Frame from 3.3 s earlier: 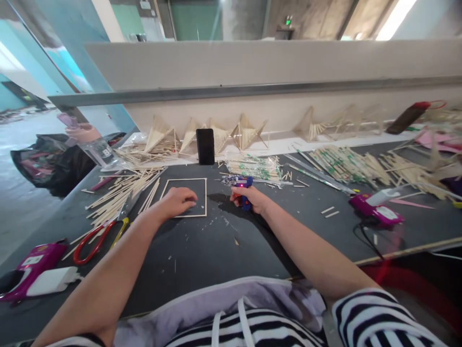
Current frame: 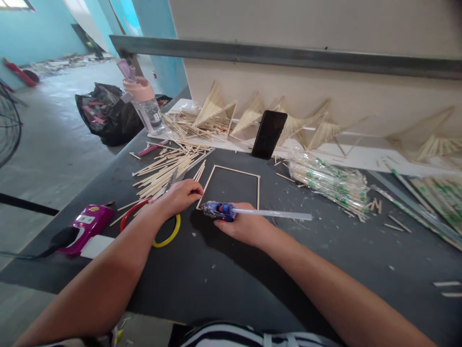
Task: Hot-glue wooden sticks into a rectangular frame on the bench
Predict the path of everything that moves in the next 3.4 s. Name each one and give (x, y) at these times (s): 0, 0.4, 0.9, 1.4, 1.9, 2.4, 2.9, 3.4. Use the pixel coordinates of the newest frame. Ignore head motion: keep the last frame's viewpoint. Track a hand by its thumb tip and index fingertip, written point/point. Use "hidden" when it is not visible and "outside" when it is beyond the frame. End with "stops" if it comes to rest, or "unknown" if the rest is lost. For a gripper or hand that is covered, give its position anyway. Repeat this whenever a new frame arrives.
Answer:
blue hot glue gun: (220, 210) (219, 208) (220, 209) (218, 211) (222, 208) (330, 218) (340, 203) (303, 183)
left hand: (202, 195)/(203, 197) (201, 194)/(202, 196) (201, 196)/(203, 197) (201, 197)/(203, 196) (202, 197)/(204, 196) (204, 190)/(202, 189) (220, 172)/(214, 173) (209, 178)/(202, 181)
right hand: (218, 222)/(220, 222) (216, 219)/(219, 219) (217, 220)/(220, 220) (215, 222)/(218, 221) (219, 220)/(221, 219) (307, 224)/(309, 237) (323, 203)/(321, 213) (290, 184)/(286, 191)

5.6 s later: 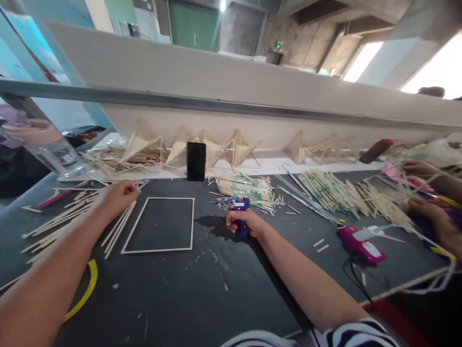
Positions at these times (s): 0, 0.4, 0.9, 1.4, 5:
blue hot glue gun: (239, 206) (240, 208) (240, 209) (239, 210) (280, 228)
left hand: (142, 191)/(138, 195) (181, 200)/(183, 200) (181, 197)/(183, 200) (179, 197)/(181, 200) (131, 218)/(135, 219)
right hand: (231, 214)/(230, 223) (232, 217)/(231, 225) (232, 216)/(232, 225) (231, 217)/(231, 226) (186, 210)/(187, 216)

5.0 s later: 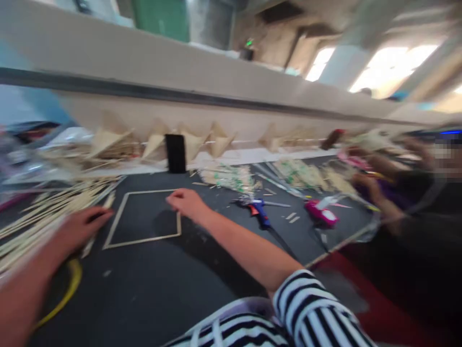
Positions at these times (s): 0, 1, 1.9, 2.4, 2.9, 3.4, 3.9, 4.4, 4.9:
rectangular wooden stick frame: (147, 217) (155, 220) (153, 218) (154, 219) (149, 217) (148, 219) (150, 214) (162, 206) (160, 207)
left hand: (109, 216)/(113, 218) (118, 226)/(111, 234) (117, 233)/(107, 241) (128, 226)/(127, 225) (176, 240)/(172, 245) (173, 240)/(172, 246) (181, 228)/(180, 229) (191, 220)/(189, 223) (134, 199)/(135, 200)
right hand: (169, 201)/(171, 207) (178, 215)/(182, 217) (181, 216)/(181, 217) (178, 217)/(181, 219) (188, 235)/(189, 237) (186, 236)/(186, 239) (193, 213)/(189, 214) (201, 206)/(196, 208) (197, 211)/(191, 212)

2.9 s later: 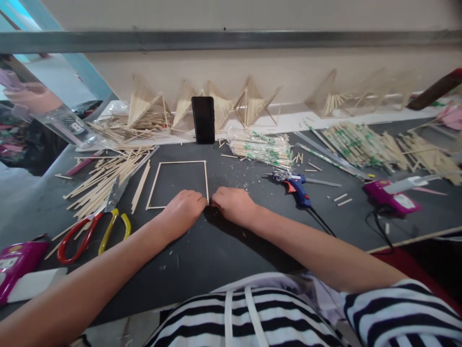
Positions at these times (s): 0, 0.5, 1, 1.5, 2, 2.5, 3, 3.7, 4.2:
rectangular wooden stick frame: (180, 184) (180, 184) (182, 181) (191, 174) (187, 174) (192, 175) stops
left hand: (204, 207)/(201, 211) (202, 207)/(201, 211) (209, 196)/(208, 197) (219, 190)/(216, 192) (164, 165)/(165, 167) (169, 173)/(168, 176) (171, 177)/(169, 178) (171, 186)/(173, 195) (172, 186)/(171, 195)
right hand: (215, 204)/(216, 205) (214, 205)/(214, 207) (221, 183)/(216, 184) (229, 177)/(223, 178) (225, 181)/(218, 182) (224, 185)/(218, 174) (218, 187)/(215, 176) (175, 200)/(175, 201) (176, 200)/(174, 202)

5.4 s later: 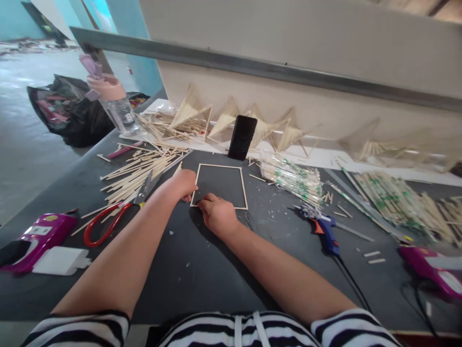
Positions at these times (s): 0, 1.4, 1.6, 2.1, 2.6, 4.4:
rectangular wooden stick frame: (219, 186) (222, 186) (222, 185) (221, 186) (221, 186) (226, 198)
left hand: (198, 190)/(196, 194) (196, 186)/(195, 189) (197, 186)/(196, 190) (197, 188)/(196, 191) (197, 188)/(197, 192) (232, 192)/(233, 190)
right hand: (202, 208)/(199, 209) (249, 203)/(244, 199) (249, 203)/(243, 200) (248, 203)/(242, 202) (248, 203)/(242, 202) (350, 167)/(316, 151)

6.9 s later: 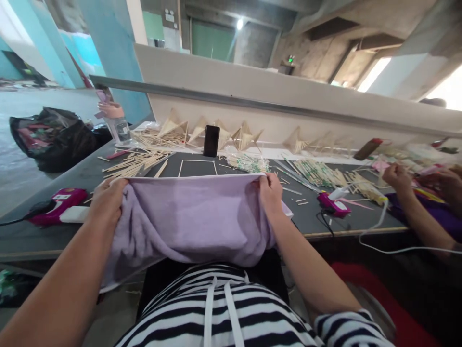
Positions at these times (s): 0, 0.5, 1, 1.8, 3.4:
blue hot glue gun: hidden (270, 189) (266, 185) (291, 184) (290, 192)
lavender cloth: (193, 220) (193, 222) (185, 220) (198, 213) (226, 229)
right hand: (263, 177)/(258, 177) (246, 191)/(245, 190) (270, 191)/(269, 192) (291, 183)/(290, 186) (294, 198)/(289, 196)

